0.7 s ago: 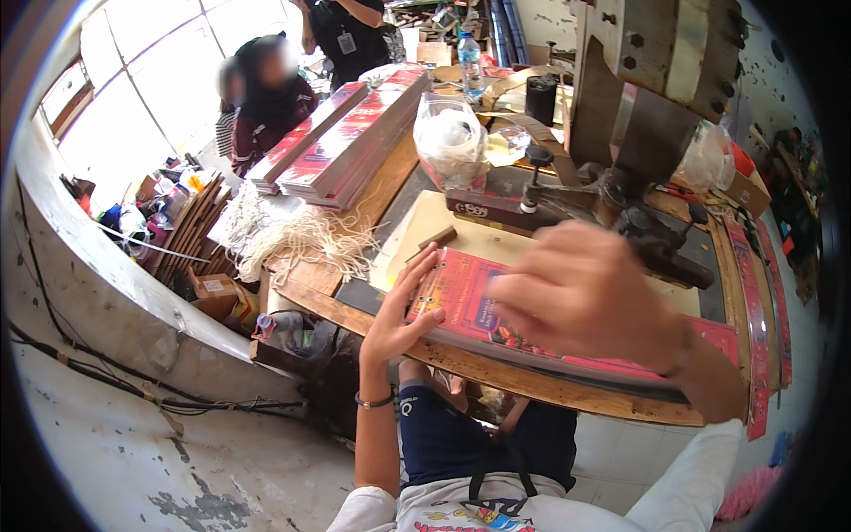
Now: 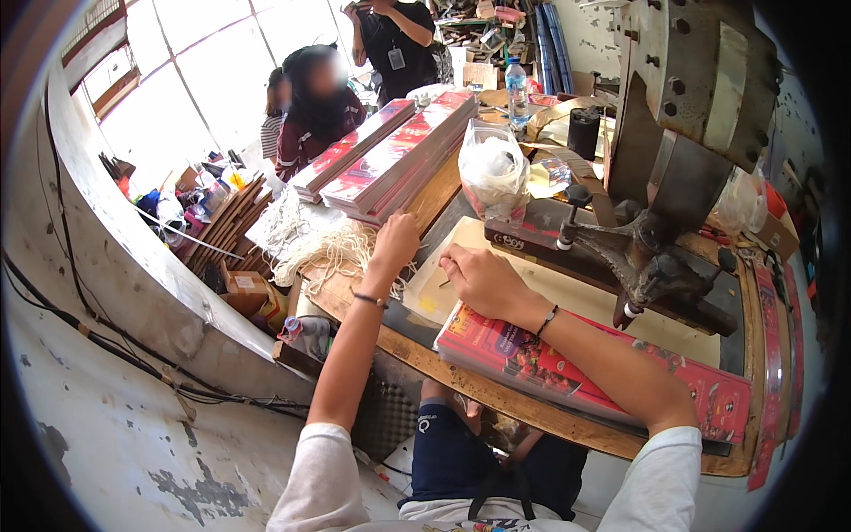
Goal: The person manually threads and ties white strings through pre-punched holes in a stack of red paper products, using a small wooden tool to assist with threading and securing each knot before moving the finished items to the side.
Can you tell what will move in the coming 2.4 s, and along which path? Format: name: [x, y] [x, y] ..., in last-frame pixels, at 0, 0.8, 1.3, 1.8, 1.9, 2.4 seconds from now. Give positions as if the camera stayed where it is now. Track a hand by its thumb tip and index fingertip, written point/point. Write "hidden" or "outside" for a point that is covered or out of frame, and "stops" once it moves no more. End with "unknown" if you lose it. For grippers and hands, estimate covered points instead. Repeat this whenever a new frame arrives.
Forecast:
single white string: hidden [441, 214] [607, 181] [773, 326] [711, 336] [584, 320]
left hand: [412, 229]/[413, 223] [434, 182]/[438, 178] [487, 220]/[488, 207] [484, 280]/[484, 273] [477, 287]/[477, 280] [489, 259]/[486, 265]
right hand: [446, 261]/[449, 264] [455, 199]/[459, 173] [756, 88]/[734, 48] [747, 80]/[700, 32] [618, 116]/[580, 80] [475, 238]/[479, 223]

